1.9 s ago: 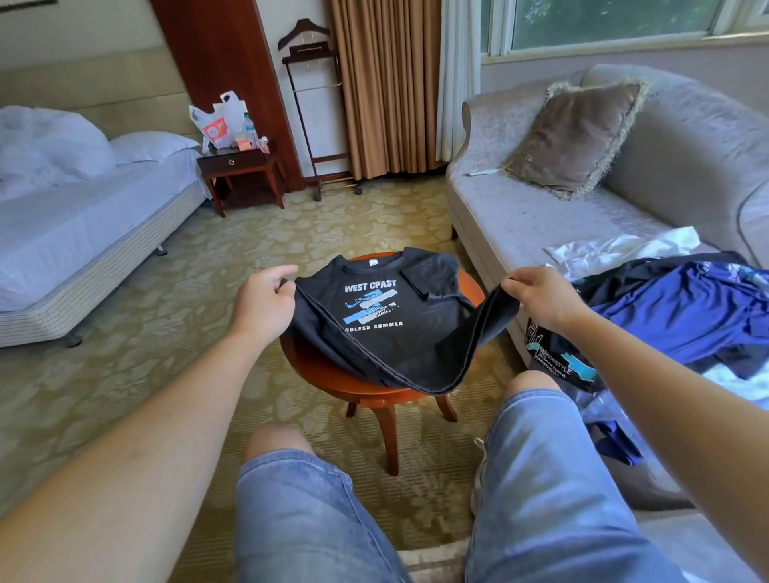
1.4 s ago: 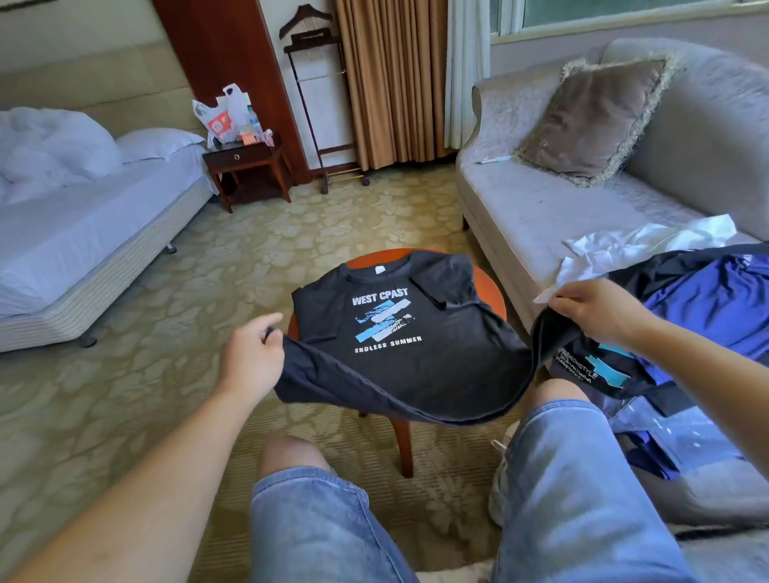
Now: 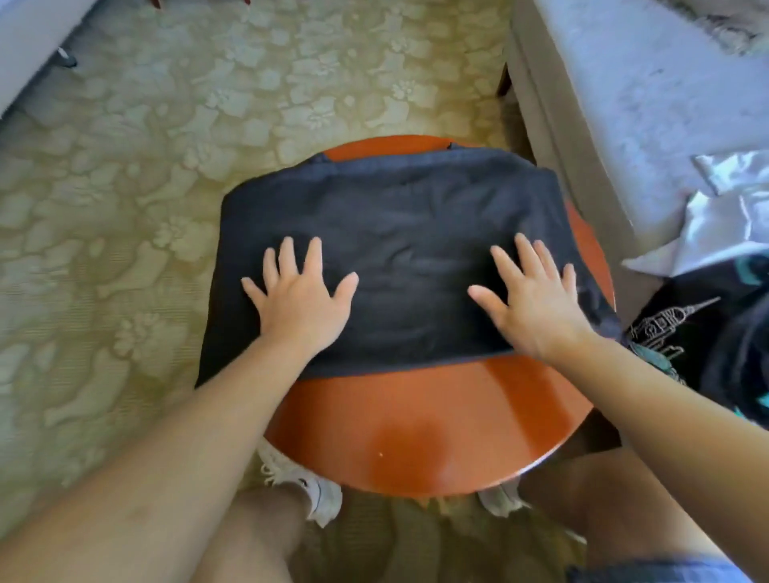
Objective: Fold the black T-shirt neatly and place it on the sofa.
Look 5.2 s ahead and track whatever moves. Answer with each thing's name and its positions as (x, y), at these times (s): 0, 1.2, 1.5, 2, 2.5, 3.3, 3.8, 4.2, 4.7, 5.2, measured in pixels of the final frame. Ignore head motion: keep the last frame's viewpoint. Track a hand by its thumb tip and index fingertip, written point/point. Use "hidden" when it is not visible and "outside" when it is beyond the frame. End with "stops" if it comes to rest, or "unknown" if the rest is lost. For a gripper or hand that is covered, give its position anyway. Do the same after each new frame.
black West Coast T-shirt: (402, 258) (414, 279) (412, 285) (401, 287) (393, 288) (465, 275) (411, 284) (415, 281) (419, 303) (446, 348)
left hand: (349, 270)/(312, 233) (305, 296)/(238, 251) (285, 295)/(241, 249) (251, 320)/(252, 278) (245, 273)/(250, 212) (493, 335)/(468, 284) (399, 327)/(365, 276) (340, 290)/(270, 243) (340, 308)/(275, 264) (327, 316)/(343, 277)
right hand: (475, 284)/(497, 244) (429, 305)/(454, 263) (436, 316)/(462, 273) (440, 335)/(467, 290) (499, 313)/(511, 277) (575, 328)/(571, 301) (445, 277)/(465, 235) (489, 269)/(512, 265) (527, 301)/(595, 262) (598, 338)/(590, 283)

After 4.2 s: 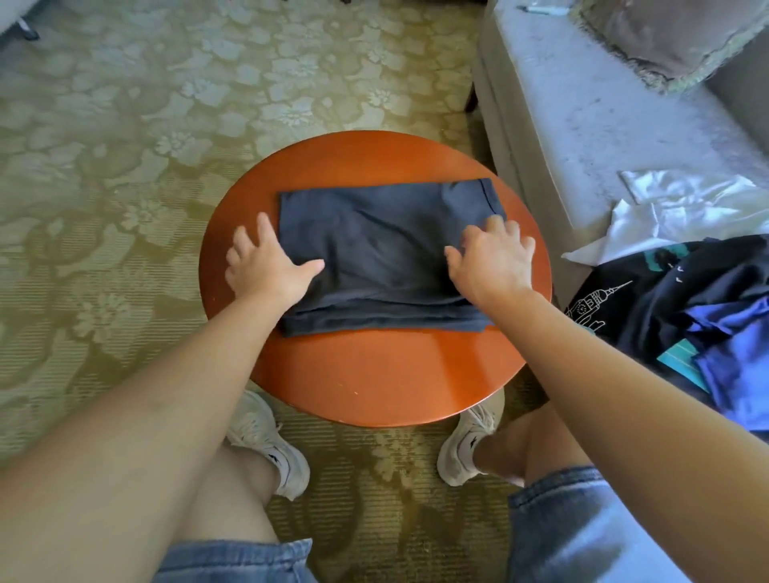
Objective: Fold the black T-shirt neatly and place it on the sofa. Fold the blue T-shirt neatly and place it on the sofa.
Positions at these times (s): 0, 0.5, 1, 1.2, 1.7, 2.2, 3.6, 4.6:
black West Coast T-shirt: (387, 256) (390, 276) (413, 307) (505, 319) outside outside outside hidden
blue T-shirt: (737, 355) (737, 355) (737, 355) (737, 355) (737, 355) (737, 355) outside (471, 215)
left hand: (322, 257)/(259, 212) (321, 272)/(263, 232) (314, 269)/(328, 238) (400, 249)/(414, 208) outside outside (612, 338)/(589, 296) unknown
right hand: (450, 243)/(469, 242) (480, 272)/(535, 244) (531, 292)/(527, 251) (666, 330)/(663, 277) outside outside outside unknown

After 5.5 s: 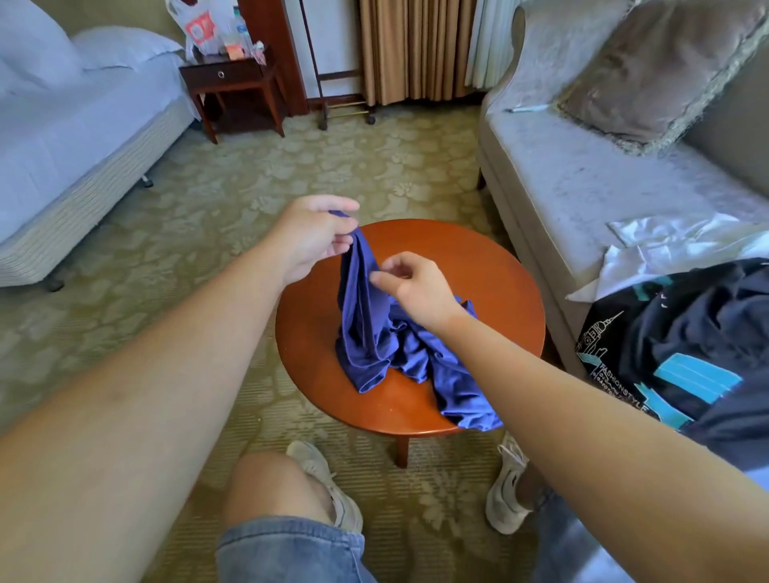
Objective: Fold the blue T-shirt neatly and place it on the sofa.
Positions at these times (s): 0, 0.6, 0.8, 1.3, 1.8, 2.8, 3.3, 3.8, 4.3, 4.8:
blue T-shirt: (390, 339) (381, 335) (409, 350) (428, 332) (418, 328) (442, 246) (361, 31) (419, 260) (414, 349) (394, 323)
left hand: (352, 226)/(360, 210) (222, 173)/(229, 162) (352, 234)/(346, 220) (365, 203)/(358, 200) (316, 202)/(309, 198) outside outside (220, 202)/(226, 198) (329, 323)/(309, 316) (350, 316)/(320, 301)
right hand: (373, 275)/(379, 276) (420, 281)/(426, 284) (399, 235)/(405, 239) (442, 304)/(454, 303) (471, 297)/(477, 305) outside outside (632, 181)/(615, 182) (533, 297)/(537, 310) (429, 311)/(443, 286)

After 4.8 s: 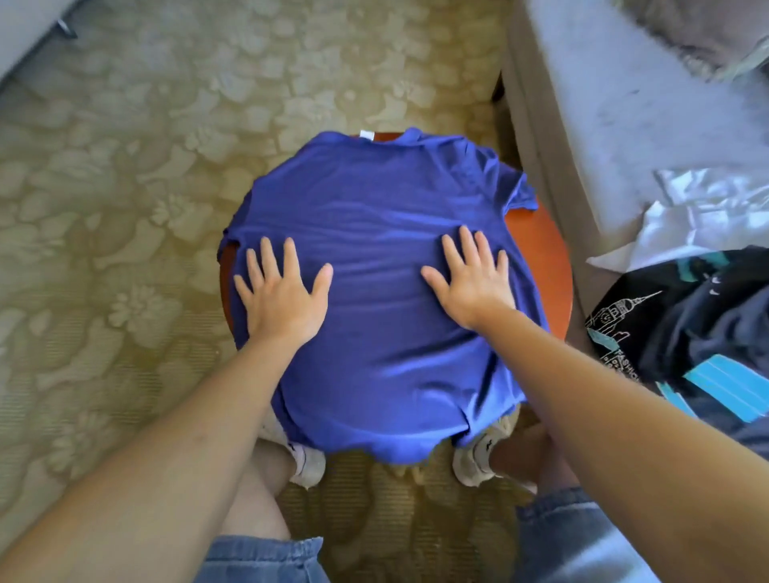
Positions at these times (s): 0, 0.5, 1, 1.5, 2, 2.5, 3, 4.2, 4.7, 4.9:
blue T-shirt: (382, 291) (404, 304) (394, 317) (419, 310) (417, 313) (416, 315) (418, 319) (416, 316) (398, 312) (378, 301)
left hand: (323, 267)/(284, 240) (369, 337)/(318, 290) (335, 302)/(301, 280) (244, 253)/(189, 236) (205, 256)/(171, 226) (208, 243)/(214, 229) (221, 276)/(222, 245) (319, 229)/(289, 169) (364, 268)/(328, 231) (338, 248)/(289, 208)
right hand: (428, 269)/(449, 236) (462, 323)/(487, 283) (429, 314)/(454, 275) (338, 269)/(362, 233) (339, 269)/(363, 232) (338, 268)/(364, 231) (337, 269)/(363, 232) (345, 257)/(363, 230) (421, 271)/(440, 239) (392, 244)/(410, 213)

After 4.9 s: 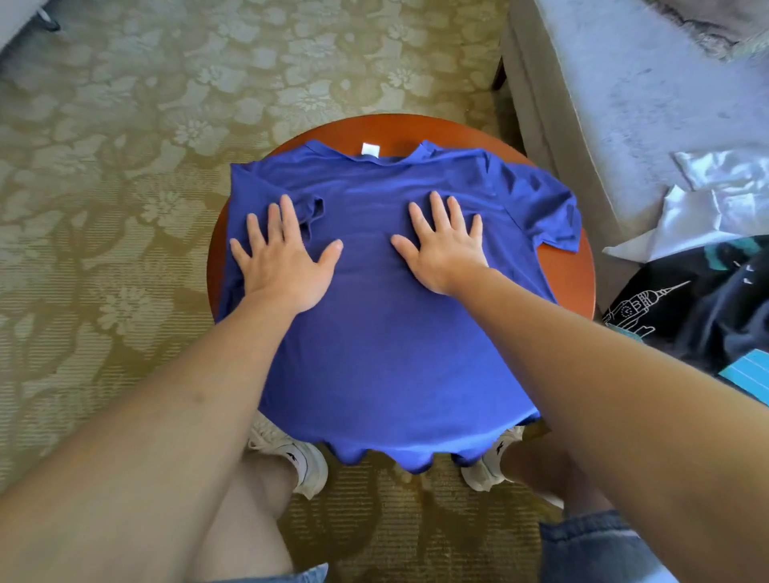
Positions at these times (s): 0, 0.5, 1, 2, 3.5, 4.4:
blue T-shirt: (382, 298) (409, 299) (413, 300) (401, 302) (414, 298) (400, 228)
left hand: (337, 241)/(283, 198) (361, 233)/(313, 186) (474, 259)/(437, 215) (351, 265)/(310, 232) (255, 273)/(264, 235) (284, 299)/(240, 262)
right hand: (397, 235)/(415, 201) (515, 242)/(535, 216) (576, 236)/(607, 223) (469, 265)/(494, 231) (590, 266)/(599, 224) (516, 281)/(514, 241)

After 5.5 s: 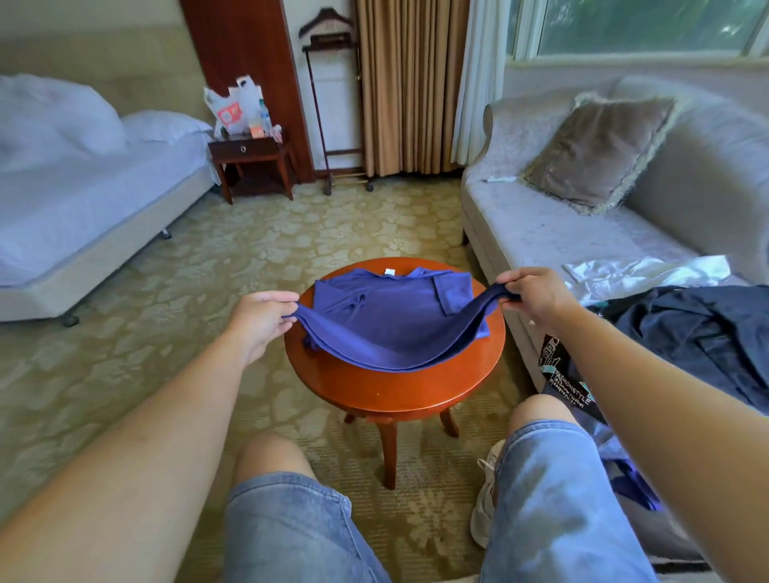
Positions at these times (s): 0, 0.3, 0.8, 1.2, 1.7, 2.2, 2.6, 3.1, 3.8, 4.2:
blue T-shirt: (394, 320) (396, 333) (395, 340) (396, 351) (399, 331) (396, 317) (399, 319) (398, 326) (395, 328) (373, 329)
left hand: (295, 309)/(300, 299) (295, 307)/(298, 291) (291, 294)/(288, 286) (276, 314)/(288, 313) (279, 278)/(283, 274) (327, 260)/(305, 247) (353, 325)/(328, 313) (348, 335)/(321, 320) (329, 336)/(322, 323) (302, 340)/(308, 330)
right hand: (515, 291)/(501, 286) (527, 281)/(515, 271) (504, 269)/(498, 263) (521, 290)/(519, 304) (506, 278)/(510, 278) (454, 255)/(472, 240) (441, 327)/(458, 314) (442, 331)/(459, 315) (439, 331)/(455, 316) (411, 327)/(421, 309)

